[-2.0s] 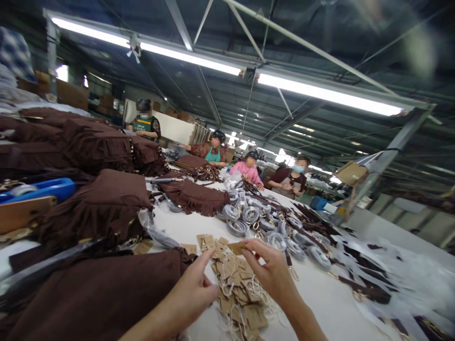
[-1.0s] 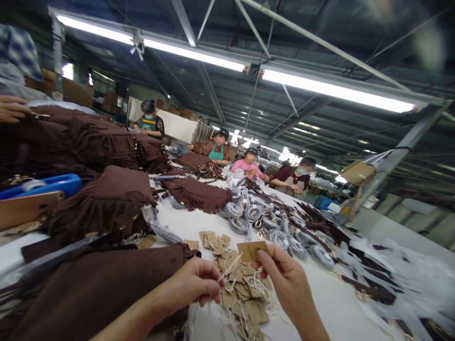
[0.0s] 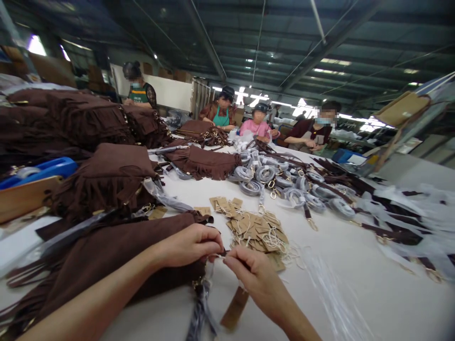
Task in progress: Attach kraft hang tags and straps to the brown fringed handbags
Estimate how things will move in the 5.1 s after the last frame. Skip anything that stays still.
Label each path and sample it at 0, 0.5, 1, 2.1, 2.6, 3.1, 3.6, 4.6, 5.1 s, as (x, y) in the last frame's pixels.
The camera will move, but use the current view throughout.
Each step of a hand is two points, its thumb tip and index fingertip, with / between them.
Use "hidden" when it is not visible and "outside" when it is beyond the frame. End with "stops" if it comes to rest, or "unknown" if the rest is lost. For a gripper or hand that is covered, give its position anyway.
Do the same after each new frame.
kraft hang tag with string: (235, 308) (225, 320) (238, 327) (242, 305) (239, 315) (240, 313) (239, 316) (233, 308) (230, 304)
left hand: (218, 255)/(220, 260) (201, 280)/(214, 266) (199, 275)/(201, 287) (212, 272)/(207, 275) (204, 280)/(203, 278) (193, 283)/(202, 287) (192, 286)/(199, 286) (194, 289)/(196, 284) (198, 263)/(198, 269)
right hand: (226, 258)/(230, 273) (208, 279)/(211, 288) (220, 299)/(220, 303) (220, 265)/(215, 270) (217, 277)/(214, 288) (219, 277)/(219, 289) (214, 279)/(213, 289) (207, 284)/(204, 294) (212, 263)/(206, 269)

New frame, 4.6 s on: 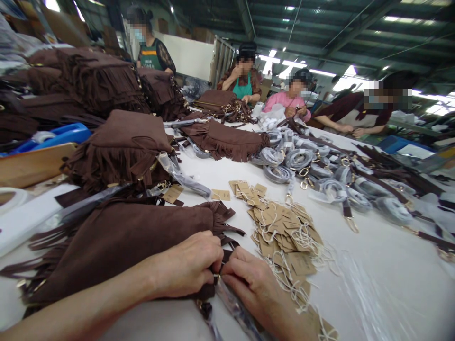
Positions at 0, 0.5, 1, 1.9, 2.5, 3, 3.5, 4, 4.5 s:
kraft hang tag with string: (257, 313) (254, 308) (248, 300) (246, 291) (245, 285) (249, 273) (245, 263) (228, 264) (226, 250)
left hand: (211, 280)/(214, 277) (216, 255)/(218, 264) (220, 248)/(223, 255) (217, 259)/(217, 264) (220, 258)/(222, 254) (220, 251)/(220, 245) (229, 250)/(223, 247) (223, 262)/(243, 254) (215, 263)/(244, 215)
right hand: (225, 275)/(222, 285) (233, 257)/(224, 261) (224, 255)/(223, 262) (225, 253)/(224, 256) (245, 282)/(231, 267) (247, 275)/(244, 271) (241, 260)/(235, 271) (235, 259)/(228, 264) (225, 271)/(214, 257)

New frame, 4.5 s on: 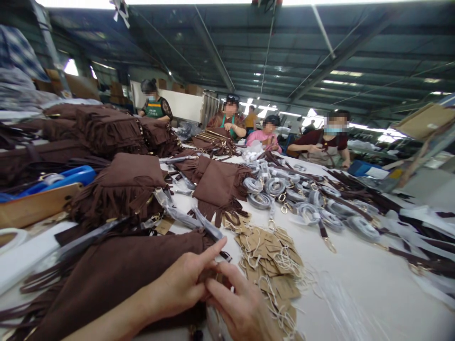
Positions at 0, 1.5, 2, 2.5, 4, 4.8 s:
brown fringed handbag: (128, 277) hidden (105, 136) (123, 171) stops
kraft hang tag with string: (217, 281) hidden (131, 232) (137, 223) hidden hidden
brown fringed handbag with gold zipper: (217, 186) (217, 186) (217, 186) (217, 186) (231, 242) (175, 265)

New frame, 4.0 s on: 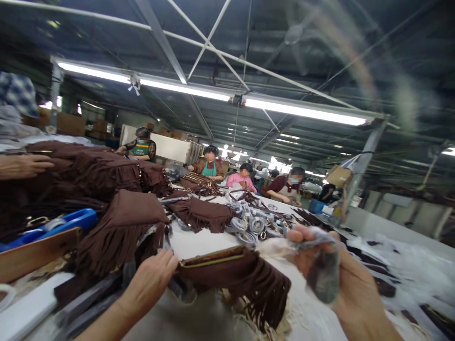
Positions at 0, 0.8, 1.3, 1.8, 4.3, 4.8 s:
brown fringed handbag with gold zipper: (235, 277) (201, 300) (188, 310) hidden hidden (174, 289)
coiled plastic-wrapped strap: hidden hidden hidden hidden (245, 216) (226, 297)
left hand: (165, 269)/(171, 274) (142, 313)/(164, 300) (172, 288)/(167, 303) unknown
right hand: (328, 235)/(317, 238) (305, 274)/(293, 289) outside outside/(220, 308) (245, 216)/(246, 219) unknown

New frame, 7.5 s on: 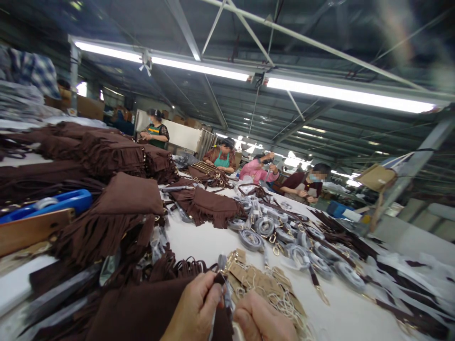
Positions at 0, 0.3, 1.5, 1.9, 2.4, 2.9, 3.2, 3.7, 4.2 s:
brown fringed handbag with gold zipper: (149, 308) (149, 308) (157, 333) outside (152, 329) (163, 307) (160, 308) (156, 305) (157, 301)
coiled plastic-wrapped strap: (222, 313) (220, 326) hidden outside outside outside outside outside hidden
left hand: (223, 283)/(221, 302) (233, 293)/(238, 298) outside (169, 327)/outside outside (175, 340)/(197, 305) outside/(189, 325) (189, 325)/(213, 309) (197, 320)/(216, 305)

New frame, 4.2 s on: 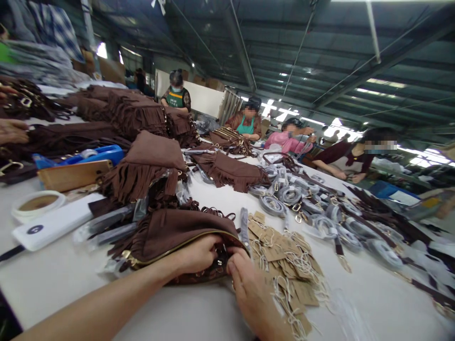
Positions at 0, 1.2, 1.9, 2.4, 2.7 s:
coiled plastic-wrapped strap: hidden hidden (252, 336) (242, 316) (240, 314)
left hand: (215, 256)/(232, 249) (218, 254)/(225, 257) (215, 260)/(213, 267) (226, 263)/(221, 264) (225, 268)/(224, 262)
right hand: (234, 262)/(229, 276) (236, 270)/(226, 269) (238, 263)/(235, 272) (232, 269)/(233, 262) (233, 261)/(230, 263)

